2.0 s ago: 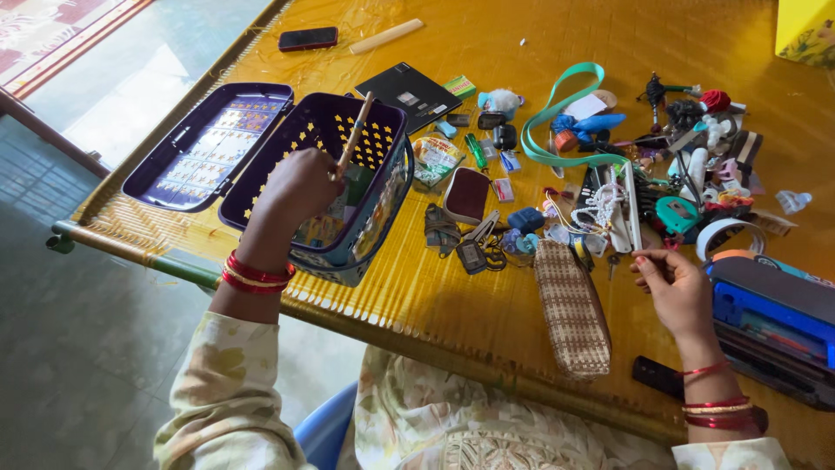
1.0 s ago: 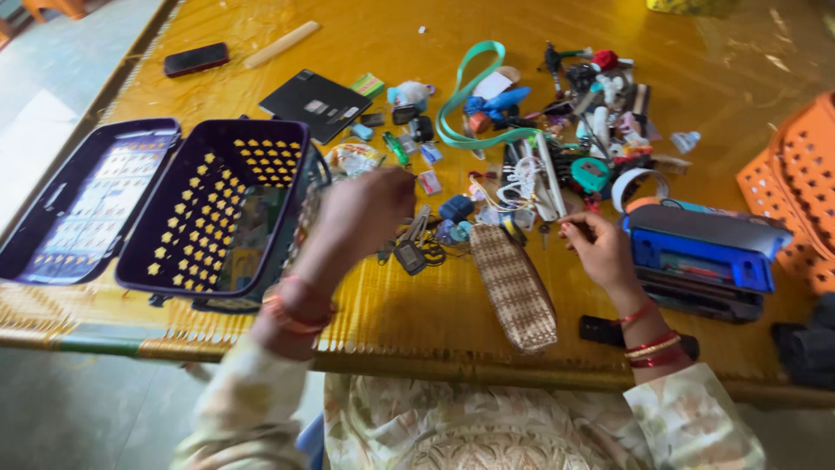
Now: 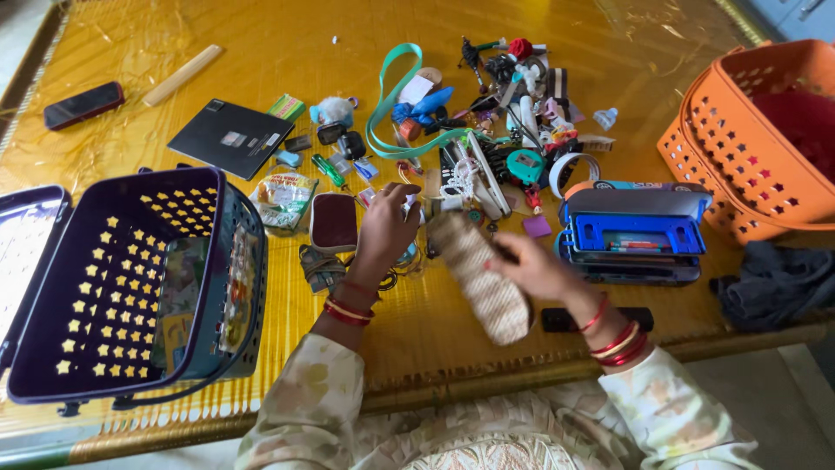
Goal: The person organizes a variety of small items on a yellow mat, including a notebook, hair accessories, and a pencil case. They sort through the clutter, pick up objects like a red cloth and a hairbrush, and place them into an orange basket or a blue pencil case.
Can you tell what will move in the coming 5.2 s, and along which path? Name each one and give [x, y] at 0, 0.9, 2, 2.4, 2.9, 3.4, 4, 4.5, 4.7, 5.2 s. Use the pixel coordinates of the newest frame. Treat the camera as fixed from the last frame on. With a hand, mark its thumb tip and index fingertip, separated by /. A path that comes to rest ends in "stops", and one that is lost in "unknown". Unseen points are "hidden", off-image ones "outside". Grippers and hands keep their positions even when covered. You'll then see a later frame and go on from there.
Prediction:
woven beige zip pouch: [480, 278] [414, 166] [422, 168] [442, 187] [417, 178] [409, 188] [407, 185] [422, 181] [413, 187] [416, 176]
left hand: [417, 203]/[415, 190] [424, 171]/[427, 166] [425, 184]/[430, 179] [438, 211]/[450, 205] [405, 183]/[425, 188] [398, 182]/[412, 179] [421, 191]/[411, 181] [397, 201]/[396, 169] [394, 207]/[394, 173] [387, 205]/[387, 162]
right hand: [485, 264]/[476, 249] [461, 239]/[469, 196] [492, 188]/[481, 190] [488, 105]/[481, 113] [432, 168]/[429, 161] [422, 188]/[417, 180] [422, 197]/[421, 177] [457, 168]/[461, 148] [440, 177]/[447, 148] [457, 161]/[458, 155]

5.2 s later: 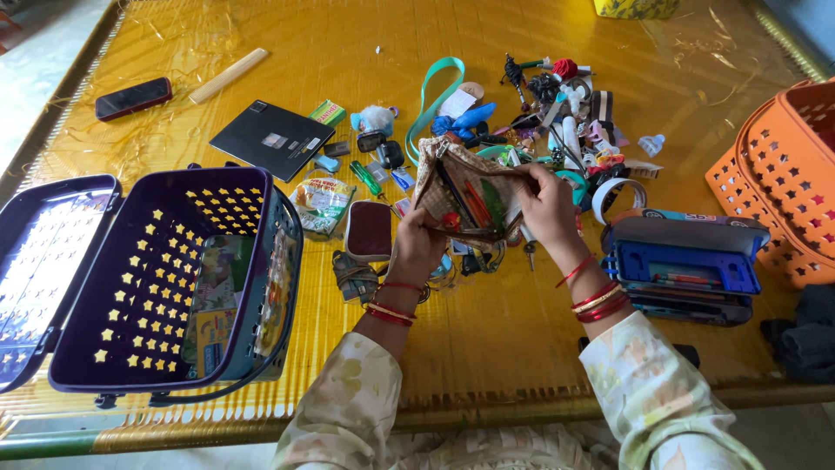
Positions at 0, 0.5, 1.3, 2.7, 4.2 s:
woven beige zip pouch: [467, 191] [473, 201] [463, 231] [447, 255] [451, 231]
left hand: [432, 217]/[435, 174] [416, 193]/[460, 183] [452, 206]/[473, 208] [415, 184]/[424, 190] [410, 189]/[424, 183]
right hand: [511, 178]/[511, 172] [514, 176]/[501, 183] [478, 161]/[467, 153] [465, 242]/[470, 238] [515, 266]/[517, 236]

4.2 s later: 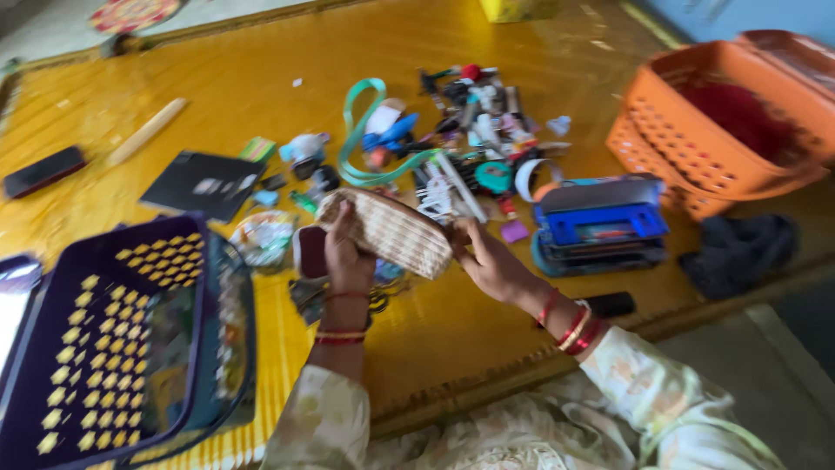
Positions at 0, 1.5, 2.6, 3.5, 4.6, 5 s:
woven beige zip pouch: [389, 232] [687, 88] [717, 110] stops
left hand: [346, 203]/[359, 194] [425, 221]/[441, 218] [438, 231]/[446, 226] [567, 275]/[526, 204] [559, 275]/[545, 218] [563, 274]/[547, 220]
right hand: [454, 253]/[449, 225] [702, 103]/[671, 91] [626, 154]/[630, 142] [620, 223]/[616, 206] [622, 251]/[631, 229] [626, 253]/[633, 236]

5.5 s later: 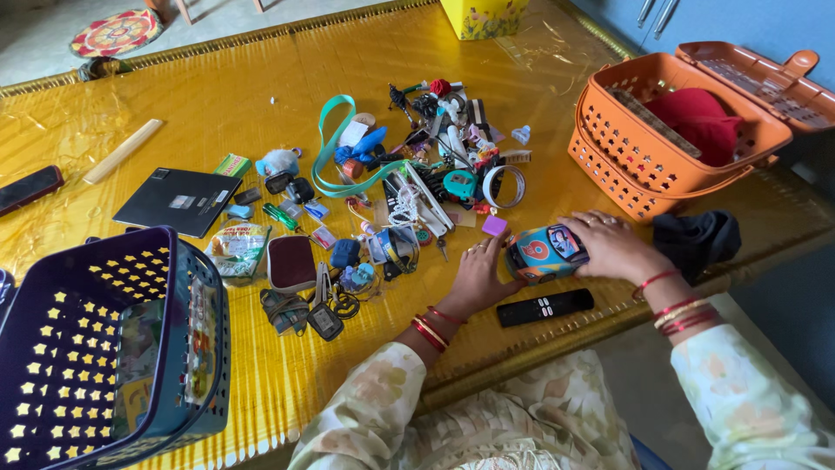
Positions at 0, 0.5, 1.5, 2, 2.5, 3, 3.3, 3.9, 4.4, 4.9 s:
woven beige zip pouch: [655, 124] [655, 124] [655, 124] [655, 124] [655, 124] [655, 124] [655, 124] [629, 98] [643, 117] [643, 117]
blue car-shaped pencil case: [558, 249] [541, 253] [514, 268] [471, 278] [693, 58] [687, 105] [678, 108] [683, 118] stops
left hand: [526, 284]/[505, 228] [519, 279]/[496, 227] [503, 299]/[480, 233] [465, 307]/[452, 242] [455, 257]/[441, 214] [445, 255]/[437, 222] [445, 257]/[439, 225] [407, 244]/[396, 214] [380, 235]/[367, 209] [371, 234]/[358, 212]
right hand: [579, 275]/[559, 215] [541, 282]/[542, 226] [545, 294]/[524, 233] [498, 294]/[470, 236] [665, 104]/[731, 39] [670, 130]/[691, 96] [683, 130]/[674, 98] [642, 124]/[629, 106] [640, 80]/[642, 75] [472, 170]/[478, 156]

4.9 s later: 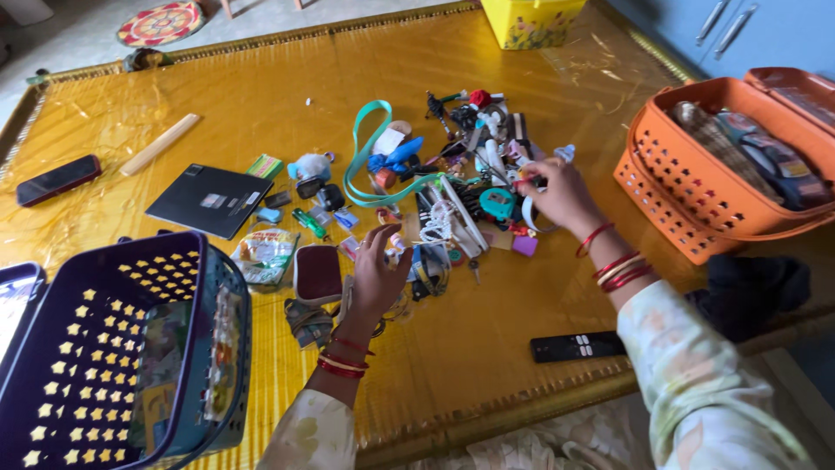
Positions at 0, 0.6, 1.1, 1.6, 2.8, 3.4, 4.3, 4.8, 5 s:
white tape ring: [540, 210] [579, 232] [586, 240] stops
bundled white cord: [436, 222] [436, 222] [439, 222] [456, 212] [488, 209] [473, 210] [417, 230] [398, 204] [448, 222]
left hand: [409, 250]/[397, 226] [413, 256]/[402, 231] [418, 263]/[412, 241] [416, 265]/[413, 243] [457, 232]/[459, 212] [484, 238]/[474, 235] [395, 194]/[408, 192] [402, 190]/[417, 196] [457, 213]/[464, 223]
right hand: [519, 187]/[526, 172] [556, 248]/[576, 207] [449, 246]/[447, 227] [468, 175]/[472, 174] [521, 169]/[514, 175] [499, 184]/[492, 186] [471, 211]/[462, 214] [468, 228]/[460, 219] [466, 219]/[460, 211]

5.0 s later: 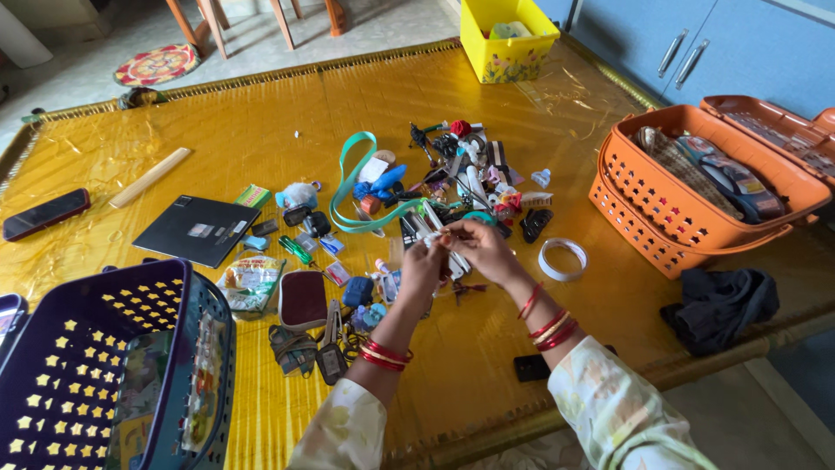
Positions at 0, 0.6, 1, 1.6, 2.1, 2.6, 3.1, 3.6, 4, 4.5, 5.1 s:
bundled white cord: [432, 245] [435, 248] [442, 238] [428, 238] [395, 225] [283, 248] hidden hidden hidden hidden hidden
white and grey stapler: [444, 236] [444, 236] [444, 236] [444, 236] [444, 236] [444, 236] [444, 236] [444, 236] [444, 236] [427, 253] [449, 241]
left hand: [439, 236]/[447, 245] [442, 242]/[449, 242] [442, 240]/[448, 254] [418, 247]/[401, 267] [364, 203]/[403, 204] [258, 231]/[280, 228] [110, 378]/[105, 381] [171, 438]/[161, 446] [162, 376]/[165, 372] [380, 295]/[368, 281] [391, 283]/[391, 279]
right hand: [447, 240]/[440, 234] [451, 234]/[451, 234] [471, 216]/[465, 215] [463, 222]/[459, 221] [424, 263]/[420, 255] [411, 278]/[406, 274] [396, 292]/[395, 289] [403, 292]/[399, 288] [413, 277]/[409, 273] [448, 263]/[457, 239] [446, 249]/[462, 228]

